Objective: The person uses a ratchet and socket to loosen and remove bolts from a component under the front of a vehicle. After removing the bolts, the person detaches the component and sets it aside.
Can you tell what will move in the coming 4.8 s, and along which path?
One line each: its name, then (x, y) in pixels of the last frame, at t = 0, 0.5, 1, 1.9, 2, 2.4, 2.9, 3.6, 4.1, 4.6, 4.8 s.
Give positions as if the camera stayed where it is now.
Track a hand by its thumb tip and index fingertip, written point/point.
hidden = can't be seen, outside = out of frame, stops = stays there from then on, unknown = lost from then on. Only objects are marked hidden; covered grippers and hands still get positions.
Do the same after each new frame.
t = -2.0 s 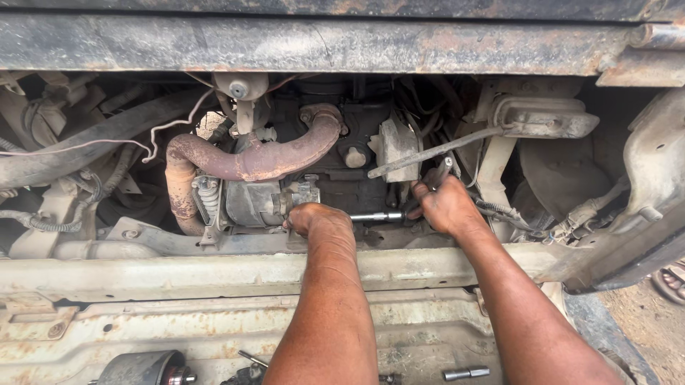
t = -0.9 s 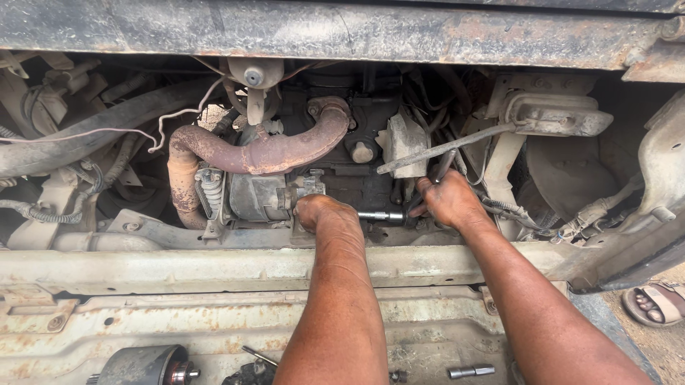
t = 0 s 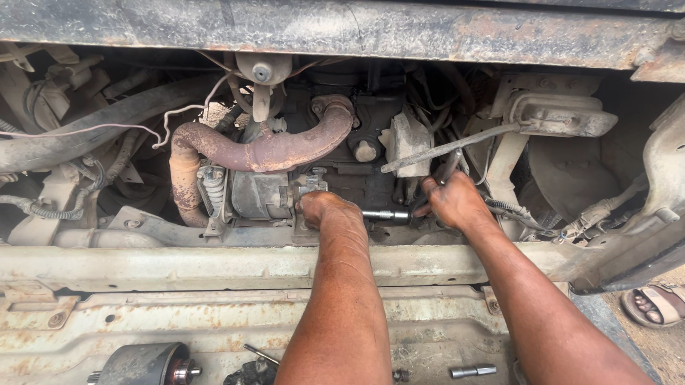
ratchet wrench: (440, 182) (440, 183) (434, 182) (433, 183) (430, 188) (423, 210) (419, 217) (447, 210) (440, 213) (445, 204) (446, 206)
chrome socket with extension bar: (378, 215) (376, 212) (375, 211) (375, 213) (372, 217) (378, 220) (373, 218) (377, 214) (401, 215) stops
left hand: (339, 238)/(338, 224) (341, 230)/(337, 221) (339, 233)/(336, 223) (336, 231)/(335, 219) (341, 218)/(332, 217) (339, 226)/(335, 219) (341, 229)/(328, 217) (342, 226)/(329, 216) (399, 222)/(387, 217) (387, 213)/(392, 208) (382, 219)/(386, 209)
right hand: (427, 179)/(431, 186) (426, 179)/(427, 184) (419, 179)/(424, 179) (423, 179)/(435, 178) (433, 179)/(451, 170) (434, 194)/(448, 187) (387, 216)/(451, 226) (438, 216)/(444, 196) (427, 223)/(425, 214) (429, 212)/(427, 202) (429, 207)/(426, 204)

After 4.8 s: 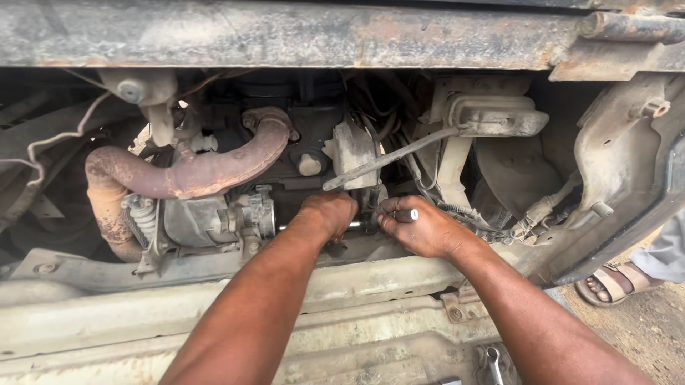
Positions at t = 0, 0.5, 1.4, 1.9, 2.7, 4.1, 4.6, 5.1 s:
ratchet wrench: (396, 216) (394, 217) outside hidden hidden hidden hidden hidden
right hand: (378, 219)/(376, 215) (387, 214)/(384, 211) (469, 359)/(469, 371) (355, 209)/(359, 224) (350, 222)/(348, 225) (351, 212)/(346, 219) (350, 213)/(347, 224) (358, 217)/(353, 219)

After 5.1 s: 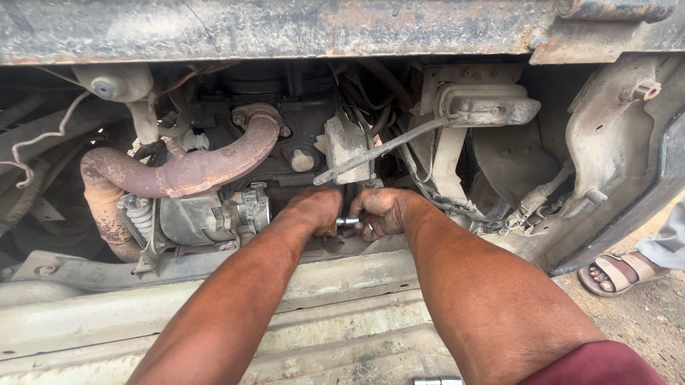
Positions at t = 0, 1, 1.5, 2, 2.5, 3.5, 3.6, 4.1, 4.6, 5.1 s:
chrome socket with extension bar: (345, 221) (344, 219) (344, 219) (343, 213) (344, 214) (344, 218) (344, 219) (320, 227) (394, 270) outside
left hand: (330, 229)/(332, 218) (335, 234)/(334, 215) (332, 234)/(335, 215) (335, 234)/(334, 215) (331, 232)/(334, 214) (335, 239)/(332, 221) (328, 237)/(330, 226) (297, 228)/(302, 217) (289, 221)/(293, 212) (288, 225)/(300, 211)
right hand: (354, 213)/(350, 216) (346, 205)/(346, 221) (343, 206)/(346, 224) (345, 204)/(341, 223) (352, 207)/(346, 219) (348, 203)/(345, 215) (342, 210)/(342, 216) (353, 207)/(356, 226) (429, 221)/(435, 254) (397, 281)/(410, 279)

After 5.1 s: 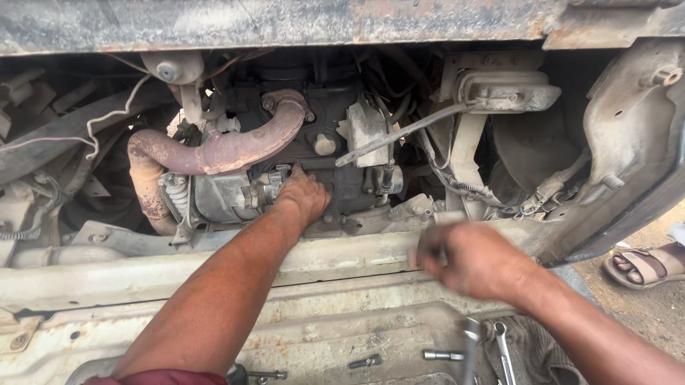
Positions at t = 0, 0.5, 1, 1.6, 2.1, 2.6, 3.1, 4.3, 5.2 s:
starter motor gear housing: (270, 186) (270, 186) (270, 186) (270, 186) (267, 195) (263, 195) (263, 196) (275, 194) (305, 197)
left hand: (310, 209)/(321, 196) (303, 216)/(317, 200) (312, 205)/(327, 192) (307, 289)/(310, 261) (182, 224)/(171, 225) (178, 226)/(173, 230) (175, 225)/(166, 233) (180, 218)/(173, 223) (182, 218)/(177, 222)
right hand: (412, 262)/(425, 261) (418, 213)/(425, 215) (417, 213)/(426, 214) (409, 216)/(418, 206) (259, 207)/(275, 201) (260, 205)/(282, 208) (262, 203)/(281, 206) (280, 190)/(289, 191) (339, 188)/(352, 180)

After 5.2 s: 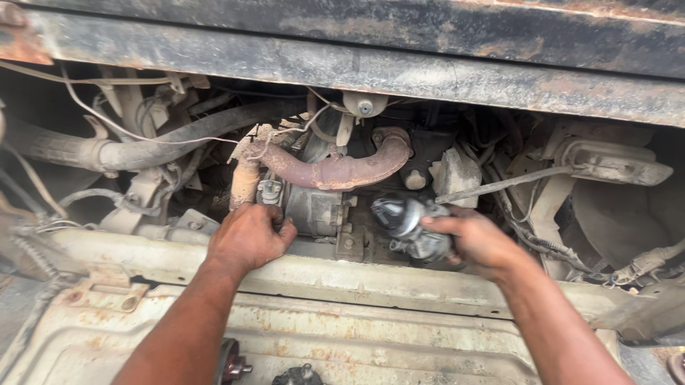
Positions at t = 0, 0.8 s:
starter motor gear housing: (412, 228) (458, 312)
right hand: (428, 223)/(435, 216) (470, 290)/(458, 264)

